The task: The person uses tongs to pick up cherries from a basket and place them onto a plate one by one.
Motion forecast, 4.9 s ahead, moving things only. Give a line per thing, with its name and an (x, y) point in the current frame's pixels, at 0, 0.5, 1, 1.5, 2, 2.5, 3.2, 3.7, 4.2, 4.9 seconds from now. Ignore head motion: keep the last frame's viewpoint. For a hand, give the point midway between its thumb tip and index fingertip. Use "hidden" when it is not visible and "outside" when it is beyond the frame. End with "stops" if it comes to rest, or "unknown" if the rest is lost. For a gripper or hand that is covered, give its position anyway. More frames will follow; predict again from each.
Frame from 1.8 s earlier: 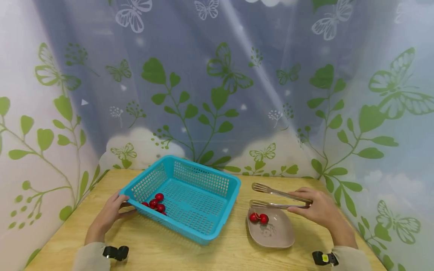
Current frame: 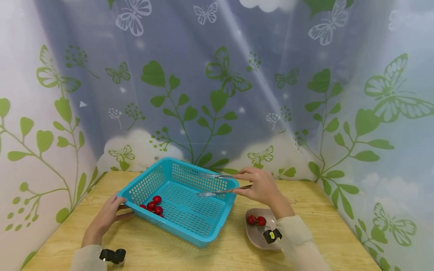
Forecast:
metal tongs: (225, 184) (213, 181) (200, 179) (187, 178) (171, 179) (162, 191) (160, 198) stops
right hand: (232, 182) (221, 178) (209, 176) (198, 174) (183, 176) (174, 186) (171, 193) stops

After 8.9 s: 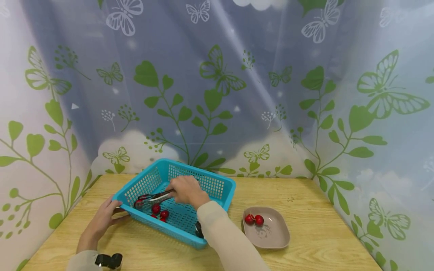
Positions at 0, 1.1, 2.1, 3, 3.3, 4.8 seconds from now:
metal tongs: (157, 197) (162, 178) (224, 177) (258, 193) (264, 193) (283, 212)
red cherry: (138, 203) (138, 181) (197, 175) (227, 189) (234, 189) (257, 211)
right hand: (170, 191) (177, 173) (236, 177) (265, 191) (273, 192) (290, 207)

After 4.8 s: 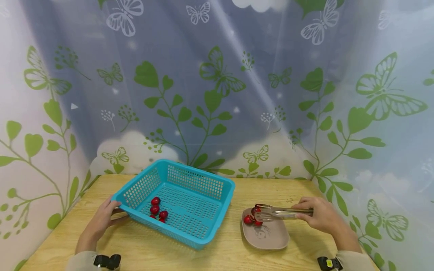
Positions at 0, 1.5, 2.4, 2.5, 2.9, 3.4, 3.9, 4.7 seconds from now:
metal tongs: (282, 213) (290, 214) (273, 198) (270, 197) (253, 190) (234, 184) (215, 180) (188, 179)
red cherry: (256, 212) (263, 222) stops
right hand: (289, 208) (295, 211) (277, 198) (275, 197) (257, 189) (239, 183) (222, 179) (196, 176)

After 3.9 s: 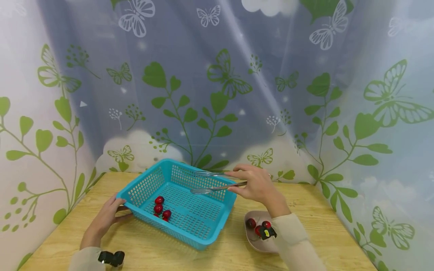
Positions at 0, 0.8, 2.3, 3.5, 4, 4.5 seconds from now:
metal tongs: (219, 181) (192, 179) (167, 201) (168, 201) (169, 193) (178, 189)
red cherry: (156, 215) (156, 215) (156, 215) (160, 211) (156, 203) (161, 198)
right hand: (226, 180) (200, 176) (178, 195) (179, 195) (182, 188) (191, 184)

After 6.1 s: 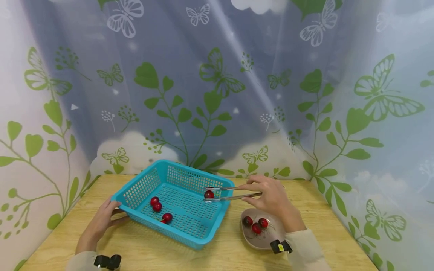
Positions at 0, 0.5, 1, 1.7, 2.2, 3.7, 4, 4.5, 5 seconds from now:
metal tongs: (233, 193) (245, 199) (258, 202) (271, 207) (277, 210) (277, 211) (275, 202) (261, 193) (240, 187)
red cherry: (209, 195) (221, 200) (234, 202) (247, 208) (254, 209) (257, 219) stops
right hand: (239, 191) (250, 198) (264, 201) (276, 205) (282, 206) (281, 208) (279, 200) (267, 192) (246, 186)

